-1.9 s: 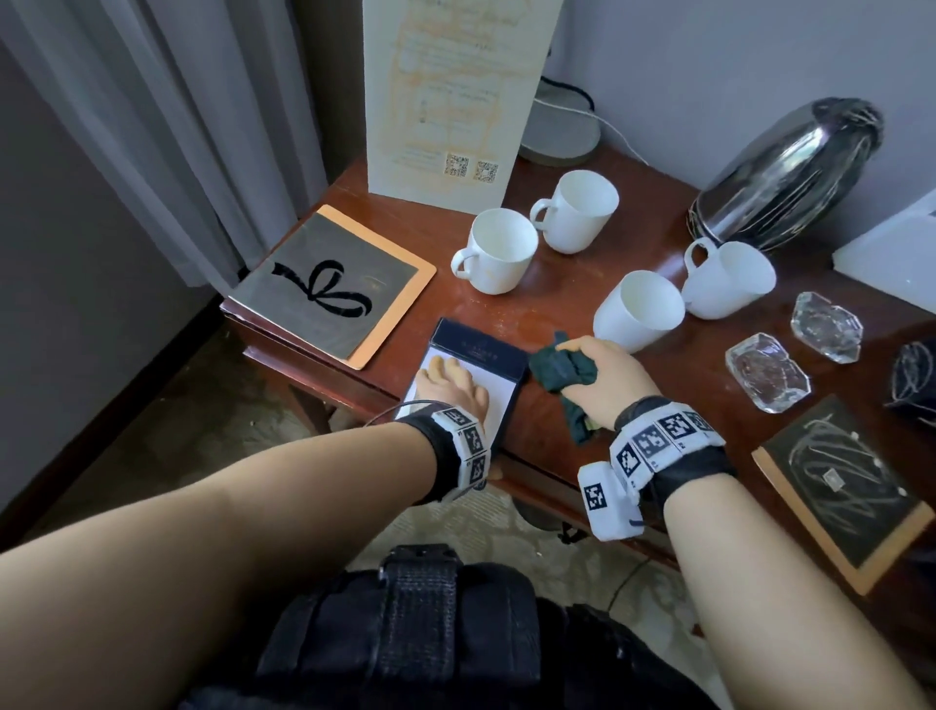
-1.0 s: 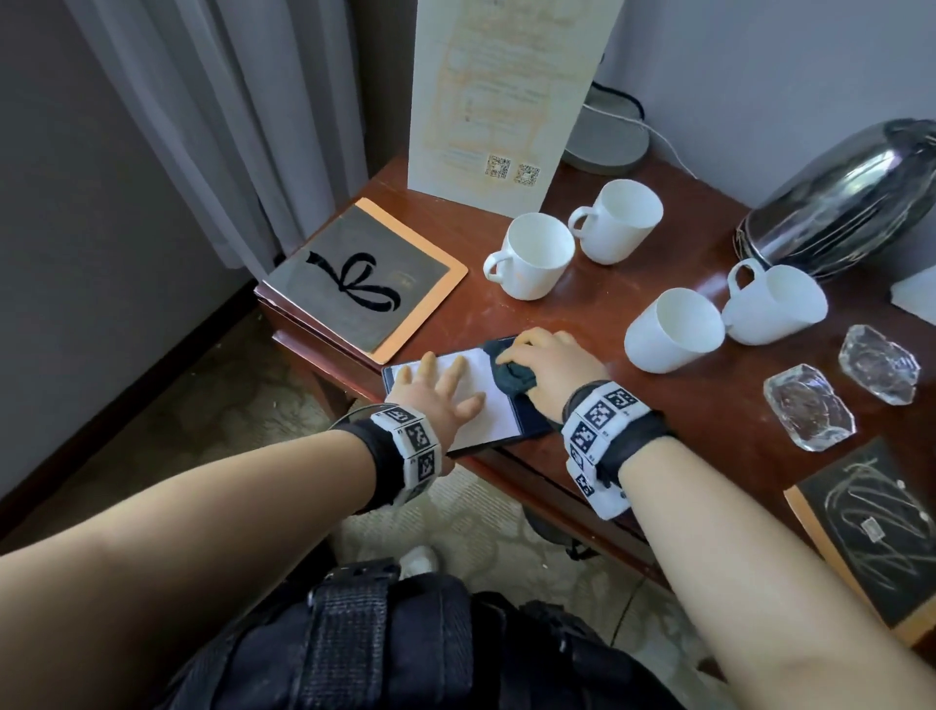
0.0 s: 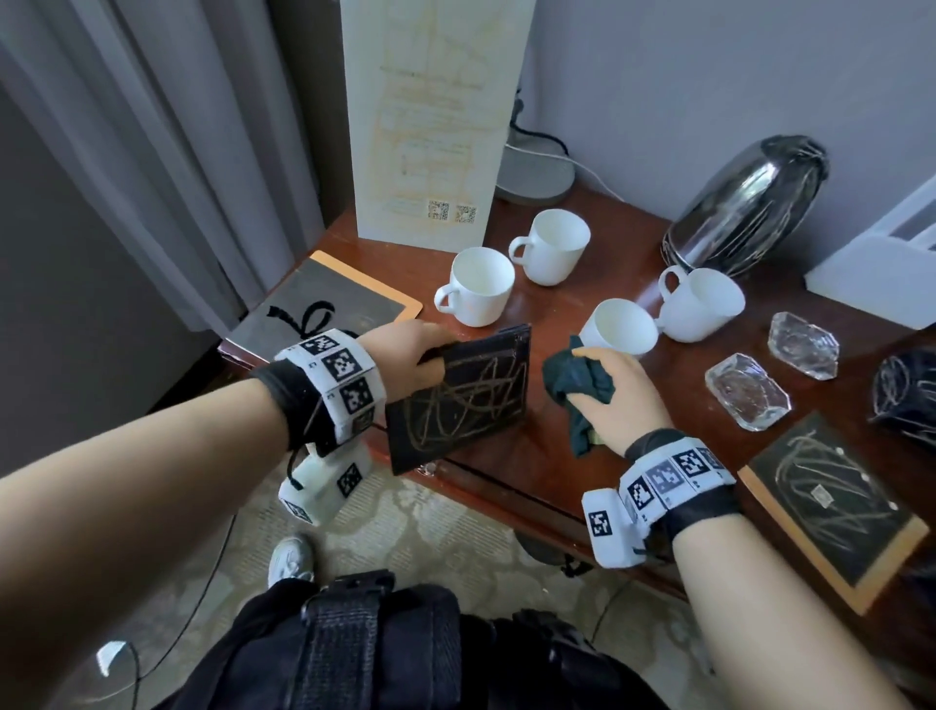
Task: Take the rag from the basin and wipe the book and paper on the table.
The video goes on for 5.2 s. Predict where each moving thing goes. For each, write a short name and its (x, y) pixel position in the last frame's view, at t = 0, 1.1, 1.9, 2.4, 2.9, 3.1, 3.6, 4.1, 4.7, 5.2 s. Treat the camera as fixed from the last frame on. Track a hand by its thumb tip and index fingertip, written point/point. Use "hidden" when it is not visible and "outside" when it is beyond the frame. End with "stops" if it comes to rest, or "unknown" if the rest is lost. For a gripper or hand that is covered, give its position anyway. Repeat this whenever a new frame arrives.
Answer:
dark blue notepad holder with white paper: (461, 398) (431, 410) (430, 412) (438, 413) (441, 413) (438, 413) (425, 415) (427, 414) (423, 415) (419, 417)
dark green rag: (576, 385) (485, 395) (484, 385) (480, 400) (474, 426) (502, 397) (461, 403) (473, 422) (472, 394) (462, 397)
left hand: (444, 355)/(455, 351) (421, 457)/(427, 383) (413, 478)/(426, 383) (414, 480)/(425, 385) (414, 478)/(425, 383) (415, 479)/(425, 382) (415, 476)/(424, 381) (413, 480)/(425, 382) (396, 456)/(400, 372) (397, 456)/(402, 377)
right hand: (572, 390)/(571, 352) (502, 388)/(473, 380) (514, 396)/(481, 384) (501, 424)/(473, 404) (490, 433)/(467, 426) (525, 403)/(503, 376) (459, 409)/(463, 362) (481, 421)/(451, 396) (465, 381)/(457, 351) (460, 385)/(439, 368)

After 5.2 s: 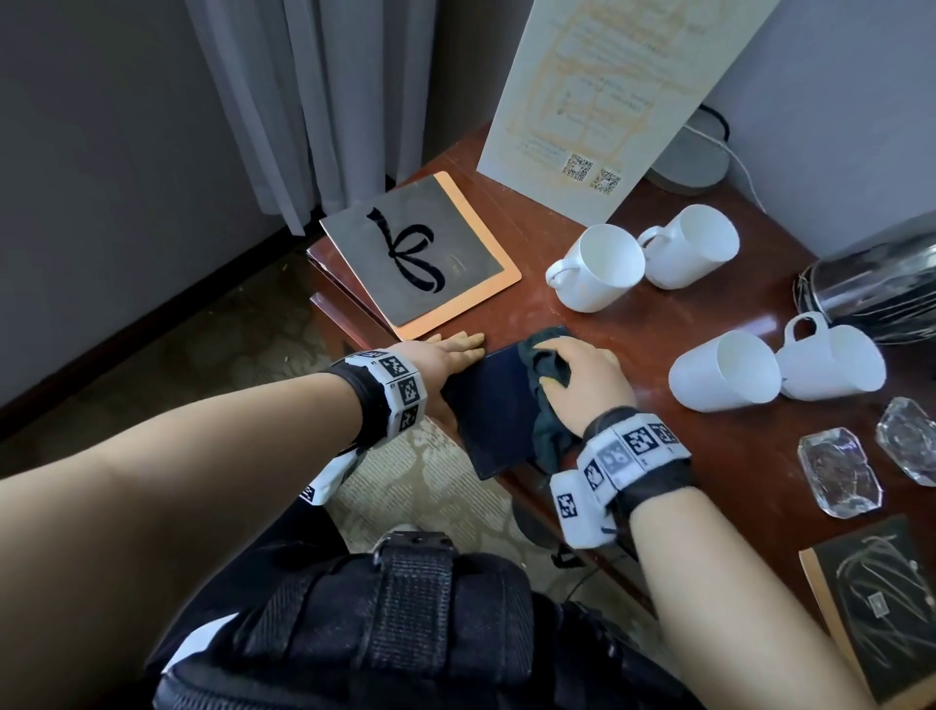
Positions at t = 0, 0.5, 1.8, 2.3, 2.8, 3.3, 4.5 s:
dark blue notepad holder with white paper: (510, 401) (517, 402) (526, 392) (589, 363) (583, 396) stops
dark green rag: (547, 386) (562, 398) (627, 448) (734, 425) (697, 409) (686, 319) outside
white folded sign with QR codes: (604, 85) (604, 85) (604, 85) (604, 85) (604, 85) (604, 85) (592, 64)
left hand: (460, 423)/(484, 341) (461, 422)/(483, 341) (496, 469)/(531, 376) (566, 357)/(577, 343) (546, 375)/(563, 357) (532, 291)/(548, 290) outside
right hand: (550, 374)/(530, 346) (564, 393)/(543, 366) (641, 447)/(632, 409) (735, 418)/(737, 373) (700, 404)/(702, 360) (688, 319)/(694, 263) outside

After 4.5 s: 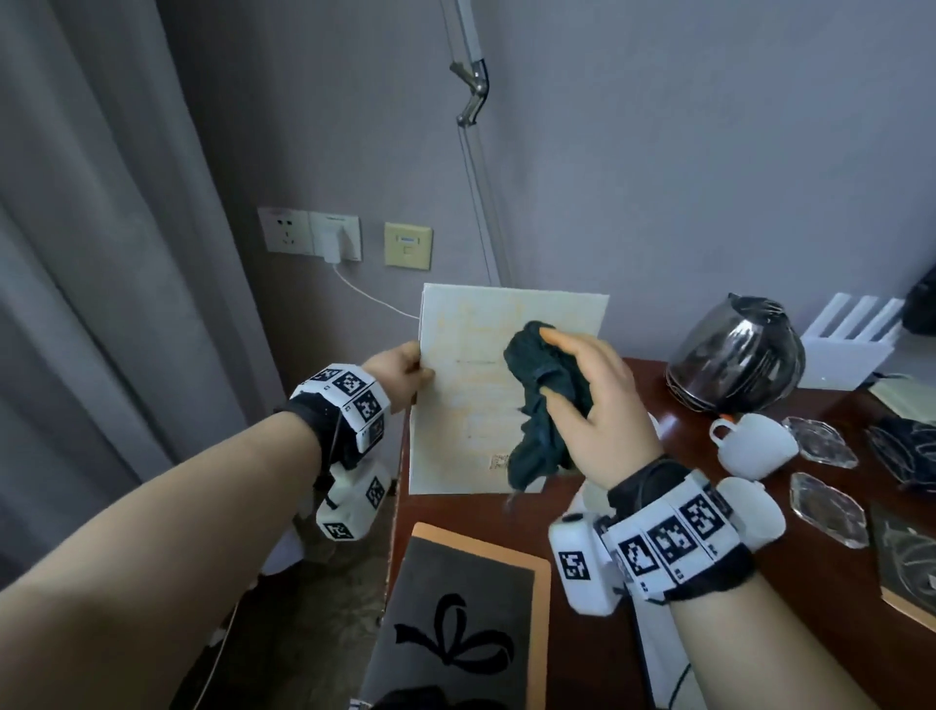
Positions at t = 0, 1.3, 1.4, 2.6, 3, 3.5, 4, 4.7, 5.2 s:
dark green rag: (543, 392) (455, 310) (456, 325) (501, 368) (522, 359) (534, 372) (560, 394) (552, 410) (484, 383)
left hand: (429, 373)/(434, 363) (420, 375)/(430, 364) (420, 376)/(430, 366) (449, 313)/(476, 287) (450, 316)/(479, 291) (453, 319)/(479, 292) (459, 317)/(471, 297) (454, 318)/(469, 296) (437, 427)/(444, 405)
right hand: (552, 390)/(539, 330) (476, 340)/(443, 299) (476, 348)/(443, 310) (503, 388)/(503, 327) (521, 384)/(529, 322) (537, 395)/(540, 330) (556, 396)/(579, 345) (550, 410)/(569, 363) (504, 408)/(481, 358)

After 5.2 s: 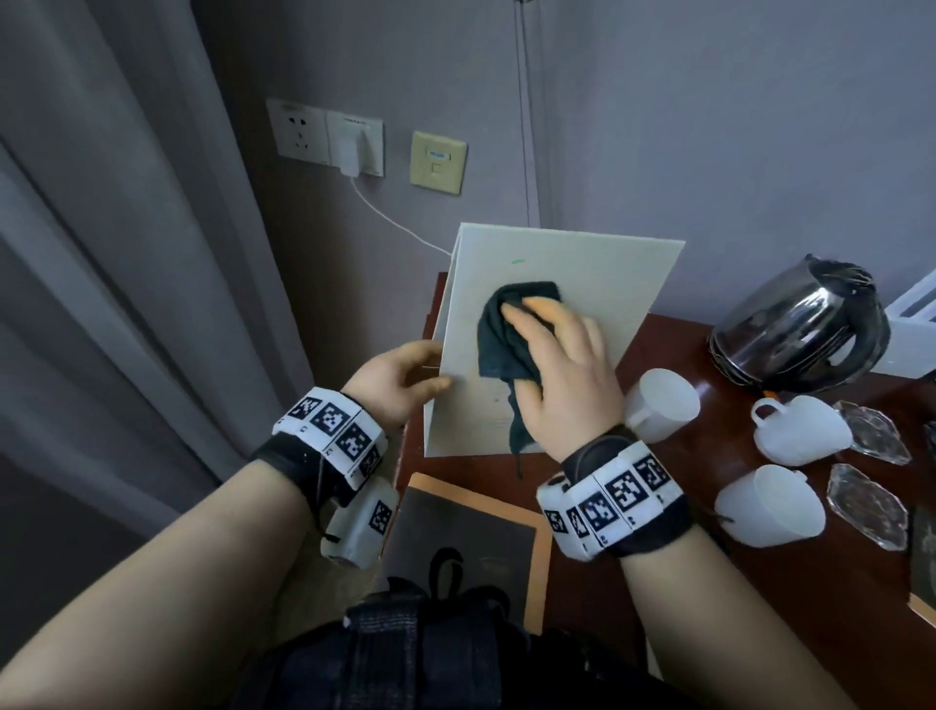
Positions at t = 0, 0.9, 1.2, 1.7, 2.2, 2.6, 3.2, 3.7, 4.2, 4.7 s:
dark green rag: (512, 337) (527, 316) (509, 383) (538, 359) (558, 384) (525, 398) (588, 364) (584, 359) (637, 352) (607, 332)
white folded sign with QR codes: (541, 344) (543, 332) (545, 333) (542, 336) (546, 337) (544, 335) (545, 336) (545, 334) (527, 305) (526, 300)
left hand: (450, 379)/(461, 355) (444, 367)/(454, 366) (444, 368)/(462, 360) (444, 369)/(464, 359) (445, 370)/(465, 361) (445, 369)/(468, 356) (446, 374)/(471, 359) (455, 376)/(465, 366) (437, 321)/(450, 329) (441, 333)/(451, 331)
right hand: (532, 368)/(511, 305) (552, 345)/(518, 290) (538, 399)/(498, 366) (576, 384)/(541, 337) (576, 403)/(568, 354) (542, 413)/(538, 372) (601, 378)/(607, 334) (594, 372)/(599, 332) (639, 356)/(656, 318) (611, 334)/(618, 304)

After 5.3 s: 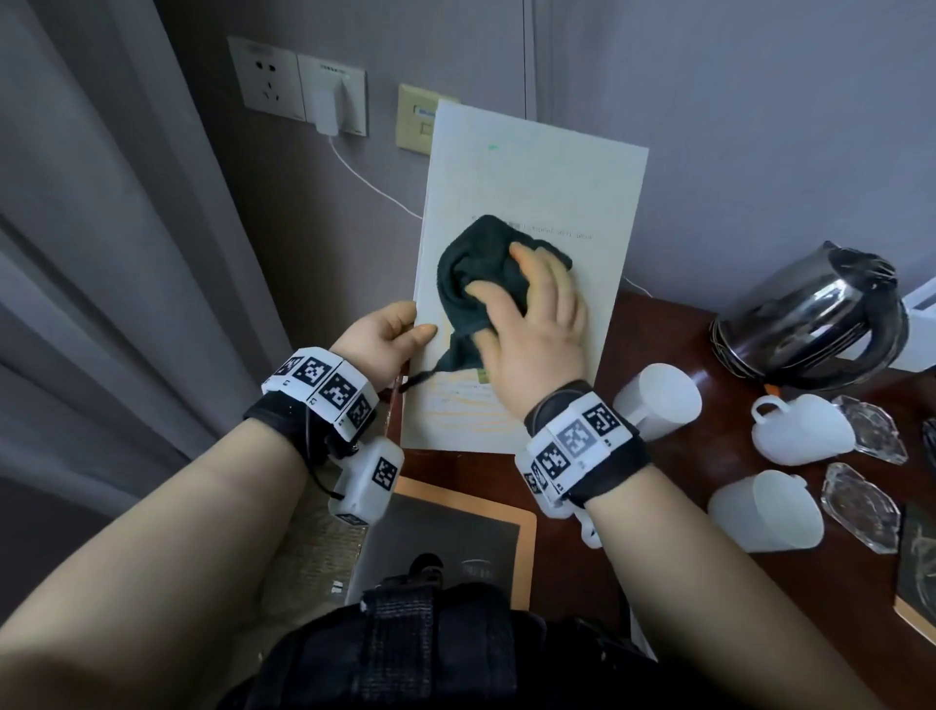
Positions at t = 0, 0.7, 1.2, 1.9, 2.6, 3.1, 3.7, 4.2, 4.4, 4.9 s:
dark green rag: (484, 274) (455, 370) (470, 346) (465, 376) (589, 356) (542, 371) (530, 337) (535, 282) (549, 285) (450, 402)
white folded sign with QR codes: (519, 285) (519, 288) (529, 291) (522, 315) (525, 293) (521, 285) (521, 288) (521, 290) (526, 292) (518, 287)
left hand: (428, 327)/(439, 337) (436, 351)/(444, 350) (445, 345)/(438, 352) (436, 355)/(452, 353) (435, 334)/(457, 328) (435, 328)/(456, 322) (438, 331)/(459, 323) stops
right hand: (480, 328)/(470, 291) (484, 409)/(450, 390) (505, 373)/(472, 356) (498, 425)/(462, 388) (584, 393)/(589, 343) (543, 419)/(533, 361) (540, 373)/(519, 328) (497, 364)/(485, 310) (528, 325)/(543, 271) (475, 441)/(432, 410)

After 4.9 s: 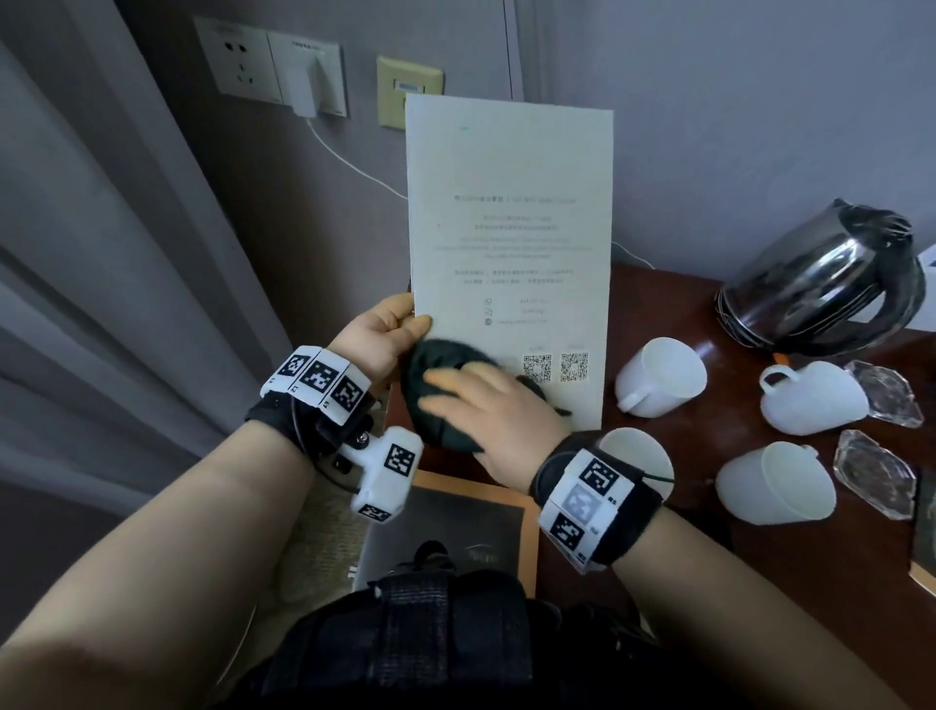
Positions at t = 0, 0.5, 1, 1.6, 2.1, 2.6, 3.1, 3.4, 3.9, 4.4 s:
dark green rag: (445, 389) (471, 387) (529, 356) (593, 350) (578, 353) (537, 362) (525, 355) (554, 327) (582, 319) (658, 300)
white folded sign with QR codes: (509, 266) (511, 267) (501, 256) (487, 252) (484, 252) (488, 250) (493, 253) (482, 242) (483, 249) (528, 263)
left hand: (425, 323)/(448, 311) (425, 312)/(445, 299) (419, 310)/(440, 297) (415, 302)/(435, 288) (418, 298)/(438, 285) (421, 298)/(439, 286) (427, 300)/(445, 288) (416, 301)/(435, 286) (417, 306)/(434, 291) (430, 324)/(452, 312)
right hand: (472, 427)/(426, 399) (506, 413)/(462, 394) (558, 400)/(519, 358) (611, 383)/(584, 366) (589, 381)/(568, 369) (548, 392)/(525, 379) (544, 397)/(521, 369) (567, 384)/(542, 327) (594, 361)/(573, 300) (658, 302)/(666, 254)

